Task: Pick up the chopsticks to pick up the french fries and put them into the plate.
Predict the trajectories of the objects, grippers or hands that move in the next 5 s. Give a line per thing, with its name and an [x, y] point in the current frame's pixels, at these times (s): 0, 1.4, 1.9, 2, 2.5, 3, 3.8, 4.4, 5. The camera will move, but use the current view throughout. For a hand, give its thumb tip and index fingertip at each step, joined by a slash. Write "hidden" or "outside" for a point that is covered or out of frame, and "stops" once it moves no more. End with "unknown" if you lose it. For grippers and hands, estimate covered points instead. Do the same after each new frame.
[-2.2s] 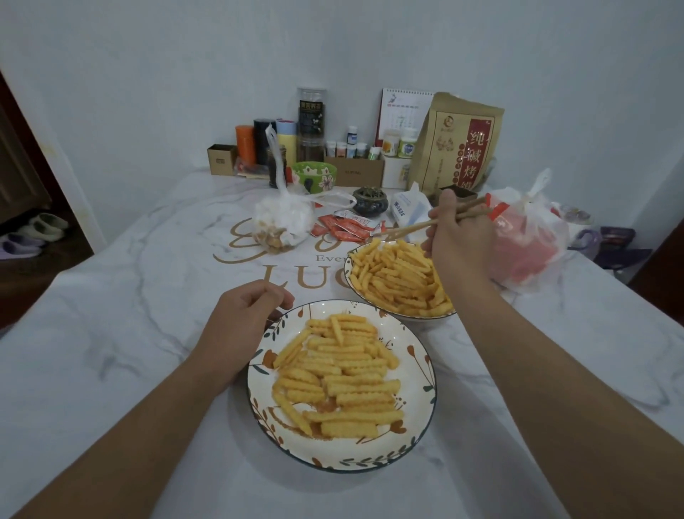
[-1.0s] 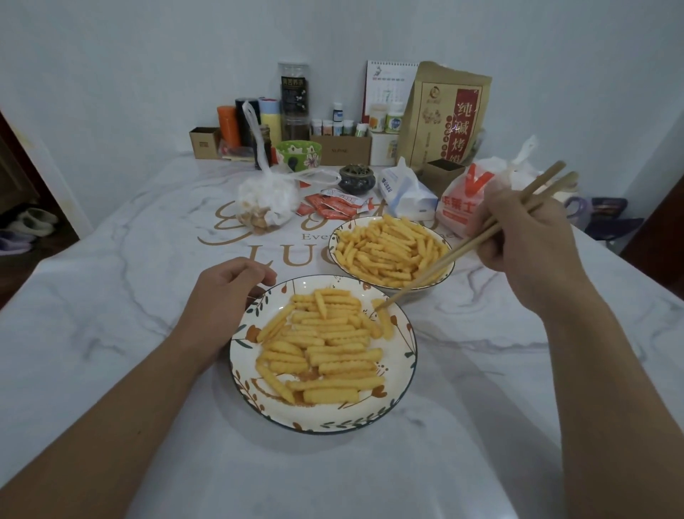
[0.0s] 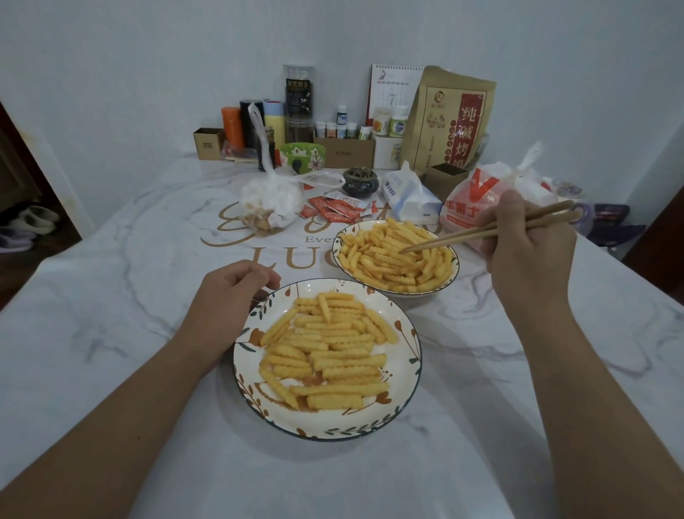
pair of wooden chopsticks: [489, 230] [386, 265] [377, 264] [381, 259] [449, 230] [417, 241] [360, 287] [400, 251] [413, 245]
crinkle-cut french fry: hidden hidden hidden hidden hidden hidden [262, 352] [263, 366] [263, 366]
left hand: [262, 275]/[279, 288] [241, 265]/[259, 272] [244, 265]/[261, 273] [244, 264]/[262, 272] [247, 269]/[265, 277] stops
right hand: [514, 190]/[477, 218] [423, 210]/[396, 253] [402, 222]/[390, 253] [406, 220]/[394, 253] [479, 198]/[450, 221] [425, 205]/[406, 241] [385, 220]/[364, 277] [421, 213]/[398, 246] [435, 214]/[409, 243]

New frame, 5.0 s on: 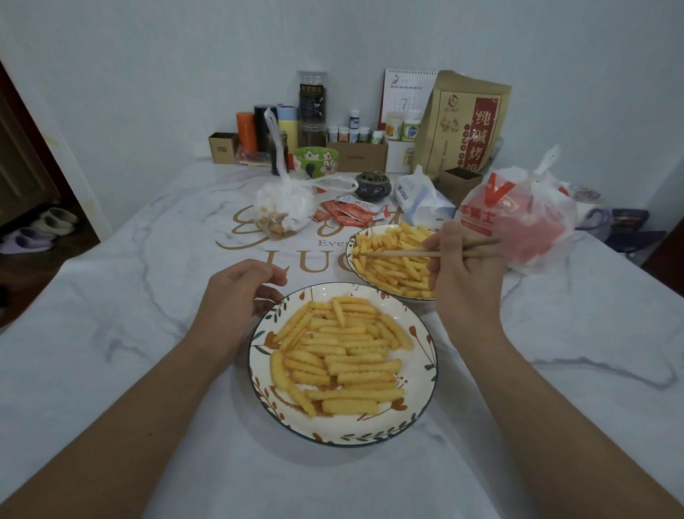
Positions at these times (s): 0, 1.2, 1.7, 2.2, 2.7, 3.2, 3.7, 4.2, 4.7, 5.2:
pair of wooden chopsticks: [430, 250] [406, 284] [473, 242] [484, 246] [407, 286] [480, 233] [488, 238] [495, 238] [406, 276] [479, 232]
crinkle-cut french fry: hidden hidden hidden hidden hidden hidden hidden [431, 240] [295, 325] [294, 332]
right hand: [452, 219]/[425, 248] [435, 221]/[418, 264] [493, 204]/[465, 229] [506, 200]/[472, 234] [451, 213]/[426, 261] [493, 198]/[464, 228] [500, 204]/[481, 249] [515, 197]/[477, 233] [440, 221]/[416, 263] [500, 199]/[469, 221]

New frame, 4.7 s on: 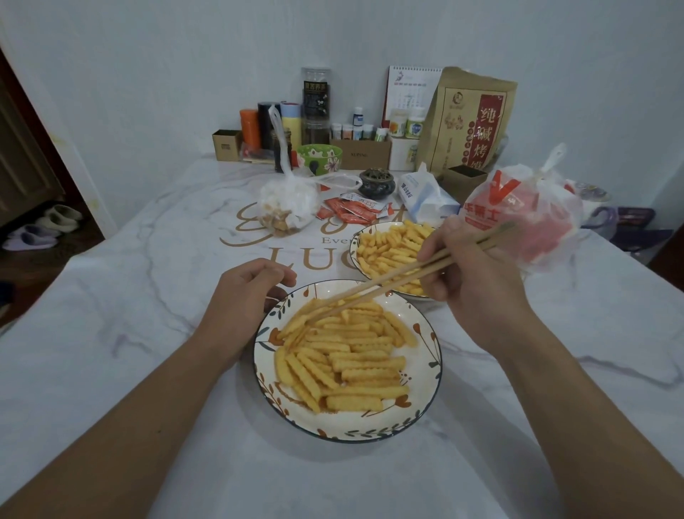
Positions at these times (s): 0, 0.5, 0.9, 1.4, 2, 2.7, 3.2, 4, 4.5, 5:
pair of wooden chopsticks: [410, 273] [484, 229] [498, 232] [502, 237] [427, 269] [456, 242] [509, 235] [433, 269] [430, 255] [504, 238]
crinkle-cut french fry: hidden hidden hidden [432, 237] [312, 325] [293, 310] stops
crinkle-cut french fry: hidden hidden hidden hidden hidden hidden [437, 235] [308, 330] [306, 323] [306, 323]
right hand: [445, 218]/[421, 260] [506, 196]/[475, 219] [515, 199]/[496, 240] [517, 199]/[488, 236] [476, 206]/[441, 254] [498, 203]/[454, 231] [529, 204]/[504, 248] [483, 204]/[448, 250] [469, 212]/[440, 239] [529, 209]/[499, 239]

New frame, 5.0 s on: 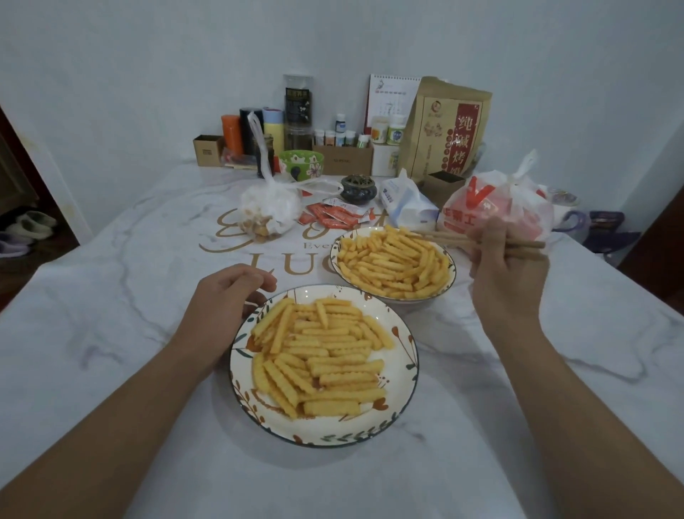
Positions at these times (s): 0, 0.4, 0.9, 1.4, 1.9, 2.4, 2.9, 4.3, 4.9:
pair of wooden chopsticks: [477, 242] [475, 244] [481, 238] [404, 285] [387, 277] [463, 247] [482, 245] [456, 253] [498, 247]
crinkle-cut french fry: hidden [408, 235] [363, 225] [289, 339] [296, 341] stops
right hand: [499, 213]/[472, 242] [495, 220]/[467, 243] [537, 207]/[485, 228] [444, 227]/[409, 274] [434, 232]/[400, 267] [483, 213]/[458, 238] [503, 213]/[480, 246] [492, 204]/[461, 240] [530, 207]/[489, 235]

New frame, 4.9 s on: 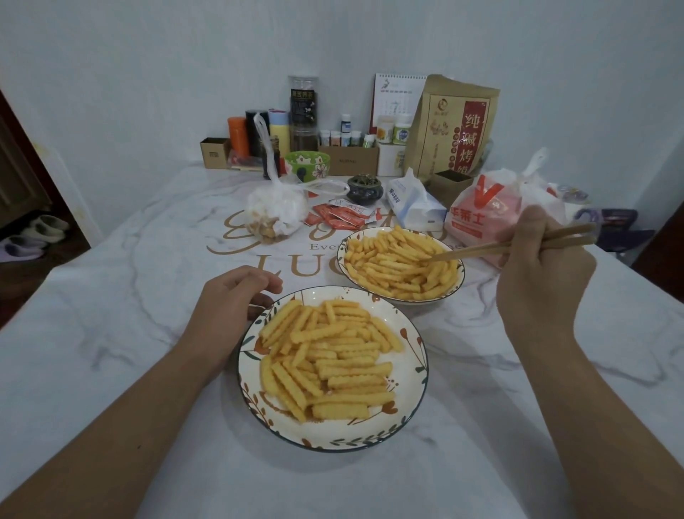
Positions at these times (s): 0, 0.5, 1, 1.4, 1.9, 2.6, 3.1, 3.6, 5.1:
pair of wooden chopsticks: [509, 247] [426, 278] [520, 242] [509, 249] [515, 244] [471, 252] [488, 250] [500, 250] [488, 253]
crinkle-cut french fry: [426, 262] [329, 315] stops
crinkle-cut french fry: hidden hidden hidden [437, 270] [399, 265] [351, 311] stops
right hand: [542, 205]/[499, 235] [465, 221]/[433, 266] [560, 203]/[511, 240] [535, 207]/[504, 251] [571, 201]/[510, 235] [511, 204]/[470, 241] [515, 214]/[483, 237] [543, 210]/[497, 245] [513, 215]/[485, 242]

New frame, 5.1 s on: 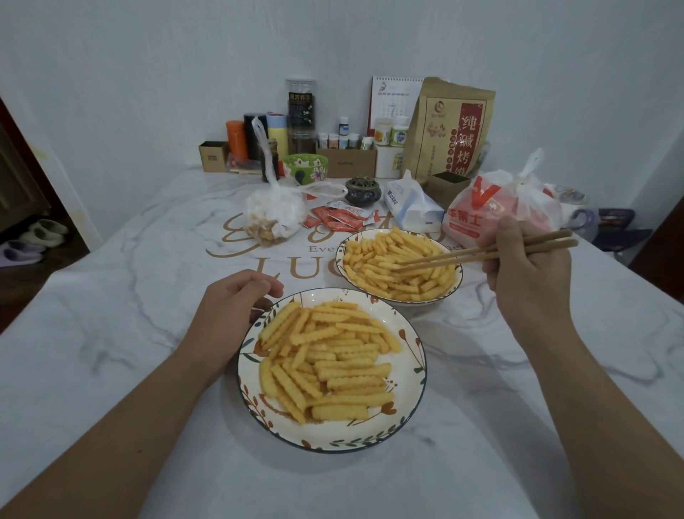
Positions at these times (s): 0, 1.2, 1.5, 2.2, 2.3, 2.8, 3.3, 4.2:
pair of wooden chopsticks: [484, 254] [495, 235] [518, 242] [522, 241] [517, 238] [476, 269] [445, 277] [456, 279]
crinkle-cut french fry: [410, 272] [356, 341] [356, 341] [356, 341] [356, 341] [356, 341] hidden hidden
crinkle-cut french fry: hidden hidden [434, 259] [432, 245] [401, 244] [371, 329] [356, 331] [354, 341]
right hand: [509, 216]/[482, 243] [531, 204]/[501, 229] [552, 201]/[505, 239] [562, 206]/[511, 234] [570, 205]/[521, 231] [526, 198]/[495, 245] [484, 214]/[451, 261] [502, 214]/[475, 256]

